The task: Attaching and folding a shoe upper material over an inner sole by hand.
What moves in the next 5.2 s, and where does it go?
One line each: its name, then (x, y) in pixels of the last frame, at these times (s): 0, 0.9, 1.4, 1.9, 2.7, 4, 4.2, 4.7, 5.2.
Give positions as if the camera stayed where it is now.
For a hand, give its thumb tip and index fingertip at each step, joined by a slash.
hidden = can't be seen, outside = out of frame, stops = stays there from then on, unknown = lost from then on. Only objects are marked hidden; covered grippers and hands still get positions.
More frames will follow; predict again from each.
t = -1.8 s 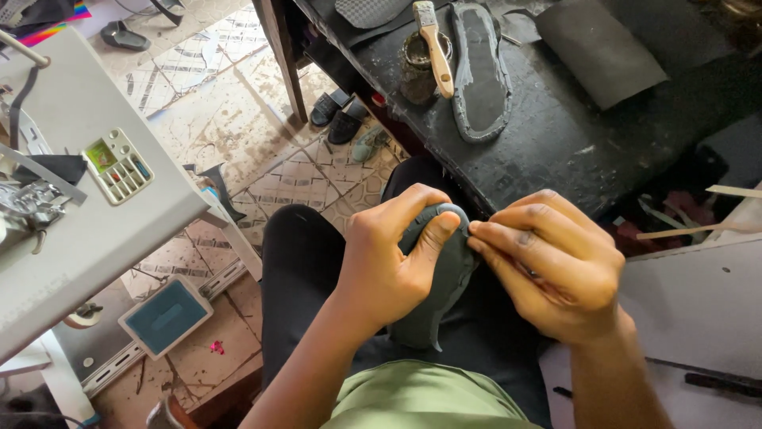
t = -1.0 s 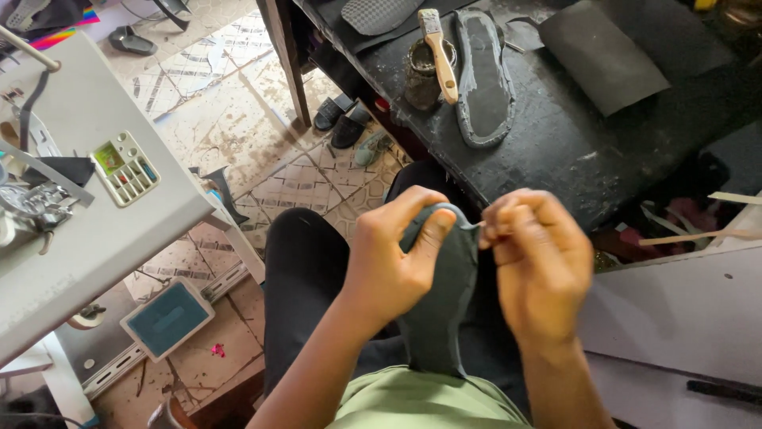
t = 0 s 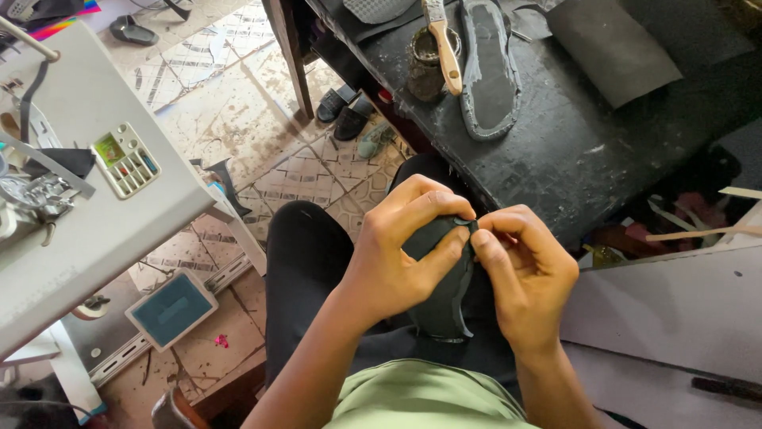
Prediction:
dark inner sole wrapped in gray material: (443, 284) (427, 272) (433, 270) (434, 271) (441, 273) (443, 262) (444, 273) (443, 270) (451, 270)
left hand: (465, 234)/(465, 212) (450, 231)/(442, 187) (446, 221)/(446, 209) (449, 224)/(446, 210) (458, 216)/(459, 208) (447, 188)/(453, 183) (437, 185)/(458, 183) (448, 211)/(450, 197) (447, 225)/(455, 202)
right hand: (481, 234)/(478, 231) (477, 247)/(467, 226) (460, 235)/(473, 224) (462, 236)/(475, 222) (473, 241)/(471, 227) (468, 231)/(471, 207) (452, 256)/(458, 247) (449, 251)/(457, 243) (479, 231)/(486, 224)

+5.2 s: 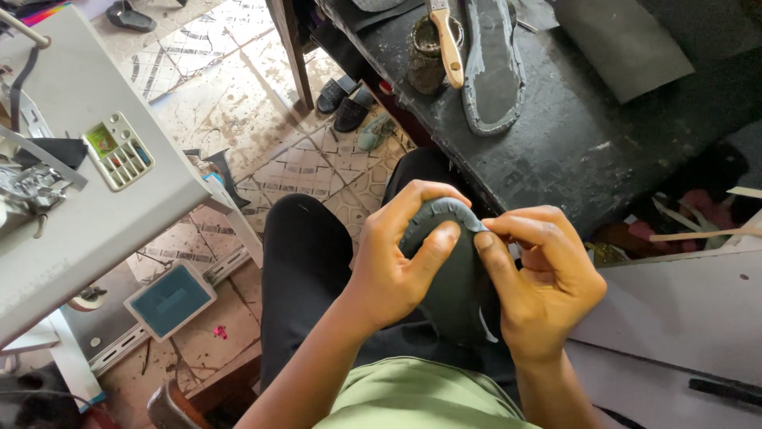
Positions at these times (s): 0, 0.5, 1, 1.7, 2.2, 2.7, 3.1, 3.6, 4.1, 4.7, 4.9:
dark inner sole wrapped in gray material: (454, 274) (456, 282) (451, 283) (454, 282) (450, 279) (444, 280) (453, 281) (451, 279) (444, 263) (438, 276) (438, 277)
left hand: (450, 228)/(459, 204) (448, 237)/(455, 216) (449, 238)/(455, 218) (449, 236)/(457, 218) (453, 229)/(463, 215) (449, 216)/(457, 204) (465, 225)/(471, 209) (467, 211)/(475, 191) (458, 197)/(465, 179) (445, 198)/(457, 194) (446, 192)/(451, 197)
right hand: (482, 234)/(490, 228) (480, 250)/(499, 243) (465, 256)/(486, 228) (475, 252)/(492, 245) (482, 255)/(480, 240) (456, 243)/(471, 227) (566, 191)/(528, 206) (485, 217)/(471, 208) (456, 239)/(474, 221) (478, 200)/(473, 225) (496, 192)/(478, 226)

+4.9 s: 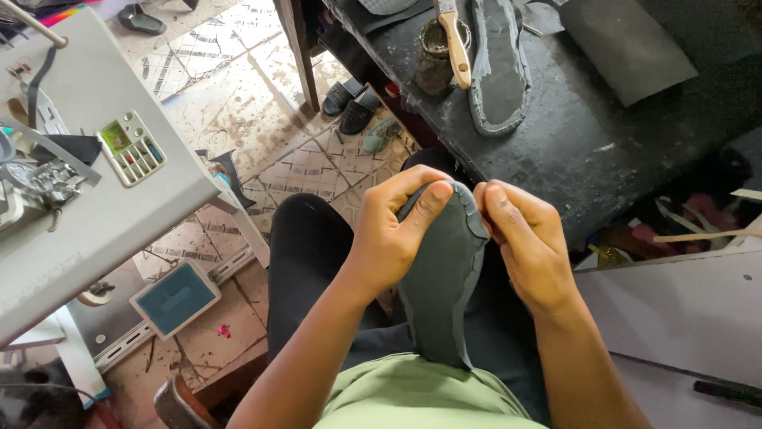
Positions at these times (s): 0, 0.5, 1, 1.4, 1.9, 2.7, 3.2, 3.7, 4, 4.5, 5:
dark inner sole wrapped in gray material: (439, 272) (450, 260) (460, 263) (456, 245) (452, 252) (456, 257) (463, 257) (468, 267) (456, 245) (458, 255) (459, 251)
left hand: (447, 188)/(452, 193) (430, 176)/(447, 185) (441, 157)/(468, 141) (438, 163)/(441, 157) (439, 167)/(426, 158) (407, 146)/(424, 149) (419, 157)/(429, 153) (467, 209)/(455, 159) (459, 205)/(443, 172) (466, 218)/(442, 182) (452, 211)/(430, 178)
right hand: (496, 189)/(478, 223) (498, 240)/(452, 235) (467, 231)/(435, 235) (476, 224)/(466, 223) (467, 231)/(468, 236) (477, 224)/(463, 219) (490, 217)/(462, 214) (447, 242)/(418, 270) (522, 210)/(507, 204) (491, 212)/(502, 207) (506, 200)/(491, 200)

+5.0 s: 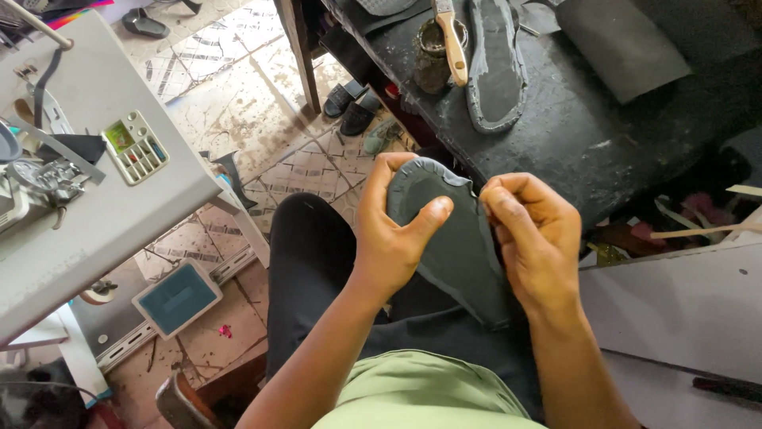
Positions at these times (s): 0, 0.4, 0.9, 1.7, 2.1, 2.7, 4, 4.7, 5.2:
dark inner sole wrapped in gray material: (454, 243) (451, 247) (447, 249) (447, 261) (446, 259) (444, 260) (445, 262) (441, 256) (436, 258)
left hand: (446, 203)/(424, 171) (448, 209)/(426, 173) (445, 206)/(423, 170) (459, 216)/(434, 178) (454, 213)/(433, 168) (445, 205)/(434, 167) (455, 203)/(451, 164) stops
right hand: (500, 191)/(485, 193) (475, 202)/(484, 191) (470, 204)/(482, 201) (479, 218)/(491, 210) (472, 223)/(487, 216) (477, 232)/(476, 217) (494, 219)/(453, 199) (470, 227)/(454, 212) (495, 216)/(461, 225)

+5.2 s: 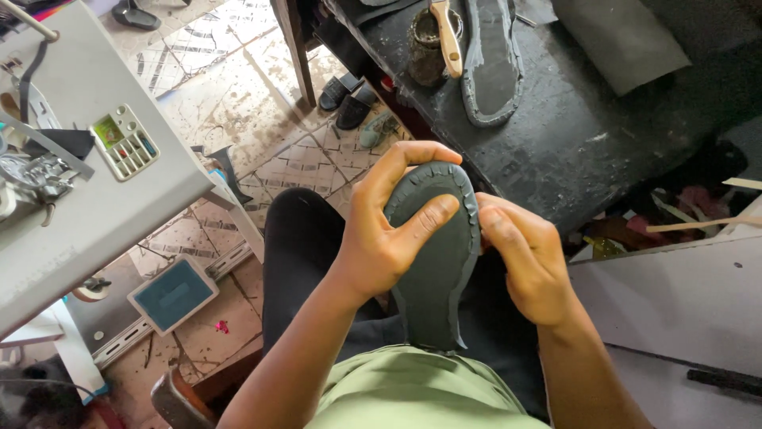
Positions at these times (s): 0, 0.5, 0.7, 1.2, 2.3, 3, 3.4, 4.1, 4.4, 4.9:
dark inner sole wrapped in gray material: (435, 256) (436, 254) (430, 250) (432, 244) (431, 262) (438, 272) (434, 275) (437, 247) (434, 247) (428, 250)
left hand: (451, 202)/(450, 163) (451, 195)/(446, 159) (437, 181)/(432, 148) (447, 180)/(446, 146) (446, 182)/(451, 178) (459, 205)/(462, 197) (455, 203)/(456, 197) (434, 168)/(433, 161) (424, 161)/(438, 162) (445, 180)/(441, 188)
right hand: (495, 214)/(460, 223) (468, 213)/(467, 214) (508, 202)/(456, 238) (466, 230)/(438, 220) (514, 182)/(473, 219) (498, 221)/(469, 234) (459, 233)/(450, 241) (432, 257)/(421, 246) (424, 257)/(418, 247) (423, 264)/(414, 255)

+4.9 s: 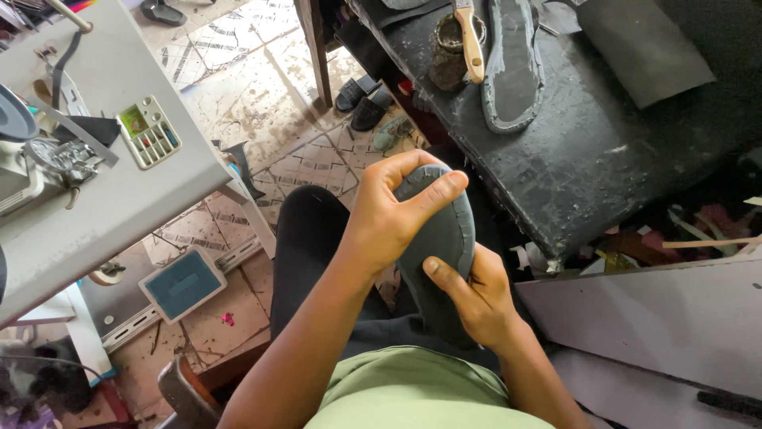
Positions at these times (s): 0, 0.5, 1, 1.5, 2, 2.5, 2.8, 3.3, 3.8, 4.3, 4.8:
dark inner sole wrapped in gray material: (438, 250) (440, 254) (442, 256) (445, 254) (447, 250) (448, 252) (441, 253) (449, 259) (464, 258) (463, 258) (457, 255)
left hand: (458, 181)/(453, 189) (454, 201)/(460, 182) (440, 175)/(464, 185) (433, 166)/(468, 182) (428, 174)/(462, 181) (447, 186)/(457, 175) (446, 177)/(449, 178) (443, 177)/(451, 180) (450, 184)/(436, 159) (461, 195)/(443, 154) (456, 192)/(441, 154)
right hand: (432, 264)/(423, 255) (441, 264)/(429, 250) (446, 264)/(432, 246) (452, 262)/(437, 242) (460, 251)/(444, 232) (454, 253)/(439, 232) (440, 258)/(430, 243) (501, 240)/(429, 233) (486, 242)/(429, 239) (510, 220)/(413, 246) (518, 225)/(415, 242)

